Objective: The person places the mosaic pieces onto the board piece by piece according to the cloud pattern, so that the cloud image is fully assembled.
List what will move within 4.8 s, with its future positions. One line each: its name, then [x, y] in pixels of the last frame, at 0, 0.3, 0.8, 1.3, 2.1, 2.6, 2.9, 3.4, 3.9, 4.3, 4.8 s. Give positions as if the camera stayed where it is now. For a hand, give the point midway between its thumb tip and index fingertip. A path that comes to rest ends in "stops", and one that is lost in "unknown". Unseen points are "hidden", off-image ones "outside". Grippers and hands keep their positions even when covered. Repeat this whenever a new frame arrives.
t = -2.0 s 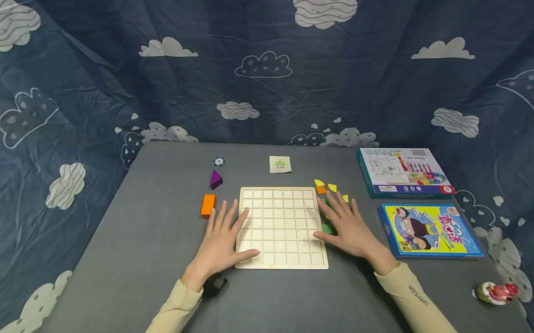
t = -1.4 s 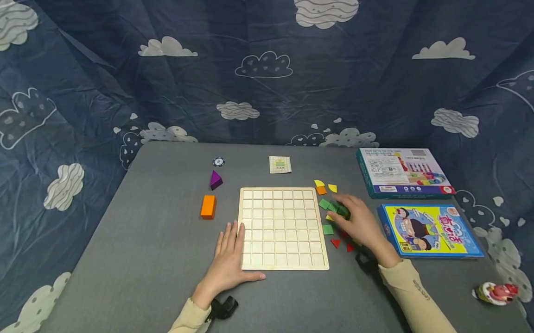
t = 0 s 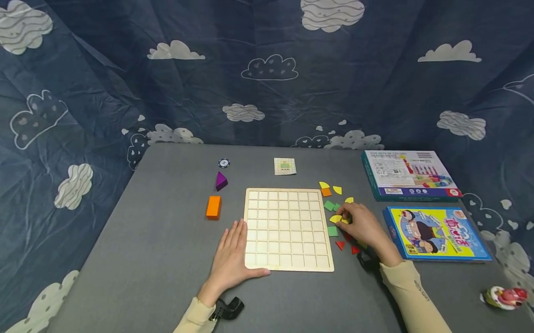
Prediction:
yellow quarter-circle tile: [335, 218] [336, 220] [323, 216] [293, 211] [274, 203] stops
right hand: [344, 219] [343, 220] [329, 215] [301, 210] [283, 202] [282, 203] [281, 203] [282, 203] [284, 205] [299, 198] [328, 191]

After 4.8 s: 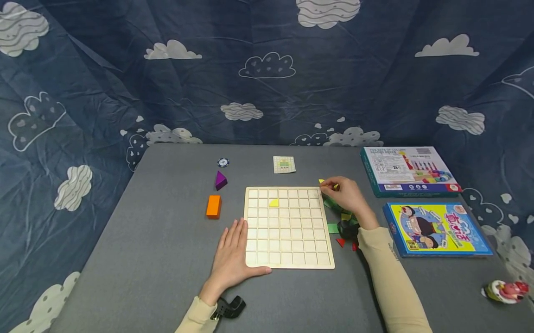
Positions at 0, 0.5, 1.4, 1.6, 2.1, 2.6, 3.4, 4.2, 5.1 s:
orange square tile: [325, 189] [324, 189] [325, 190] [325, 190] [328, 192] [328, 191] [292, 199] [284, 202] [283, 202]
right hand: [328, 188] [332, 190] [334, 190] [334, 190] [336, 192] [334, 192] [302, 198] [293, 200] [292, 201]

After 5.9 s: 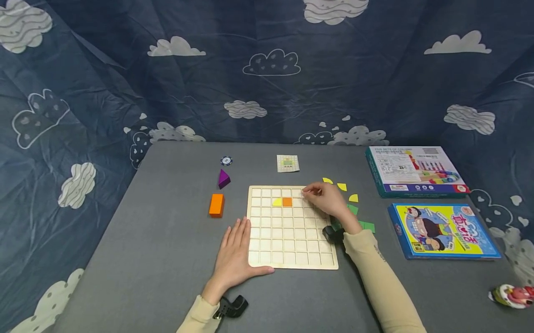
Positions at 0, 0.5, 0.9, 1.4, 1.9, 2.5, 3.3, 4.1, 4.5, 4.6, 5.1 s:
yellow quarter-circle tile: [327, 180] [326, 180] [326, 180] [328, 180] [327, 181] [314, 191] [297, 200] stops
right hand: [310, 192] [332, 182] [334, 180] [334, 181] [335, 182] [321, 192] [304, 200] stops

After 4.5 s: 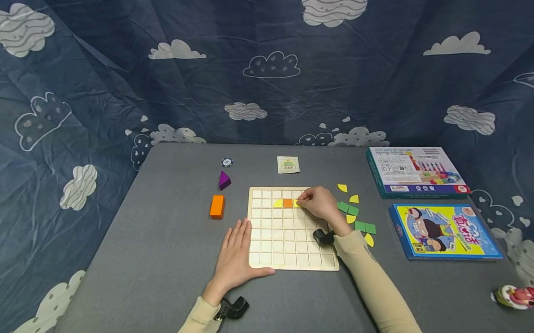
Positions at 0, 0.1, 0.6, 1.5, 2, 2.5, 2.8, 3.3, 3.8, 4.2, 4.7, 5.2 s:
yellow quarter-circle tile: [355, 199] [355, 199] [355, 199] [354, 198] [353, 198] [354, 198] [355, 199] [355, 199] [342, 196] [316, 198] [284, 207] [270, 211]
right hand: [306, 202] [306, 202] [307, 204] [353, 194] [361, 197] [362, 199] [362, 200] [361, 199] [349, 195] [325, 196] [294, 204] [280, 208]

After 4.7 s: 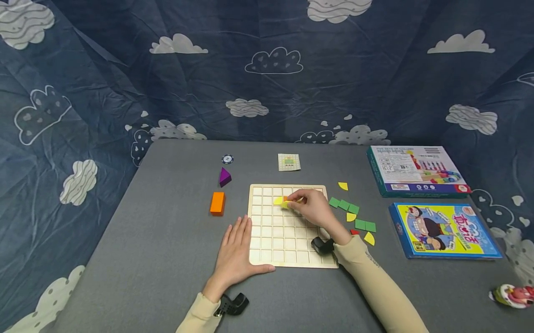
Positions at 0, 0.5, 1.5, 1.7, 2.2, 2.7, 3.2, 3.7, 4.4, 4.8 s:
yellow quarter-circle tile: [285, 204] [271, 208] stops
right hand: [295, 202] [280, 206] [276, 208] [276, 208] [277, 208] [290, 204] [323, 194] [341, 197] stops

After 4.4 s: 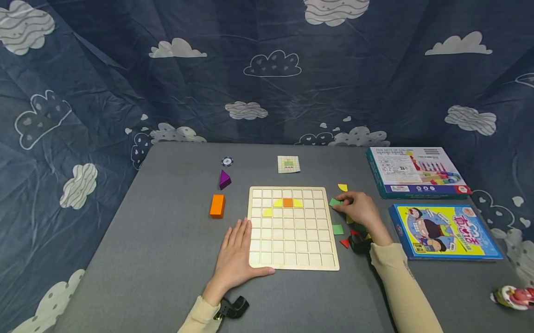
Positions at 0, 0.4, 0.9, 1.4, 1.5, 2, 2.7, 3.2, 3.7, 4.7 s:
green square tile: [335, 203] [335, 202] [335, 199] [313, 200] [308, 200] [289, 206] [278, 211] stops
right hand: [342, 202] [343, 202] [343, 199] [322, 201] [317, 202] [298, 205] [288, 209] stops

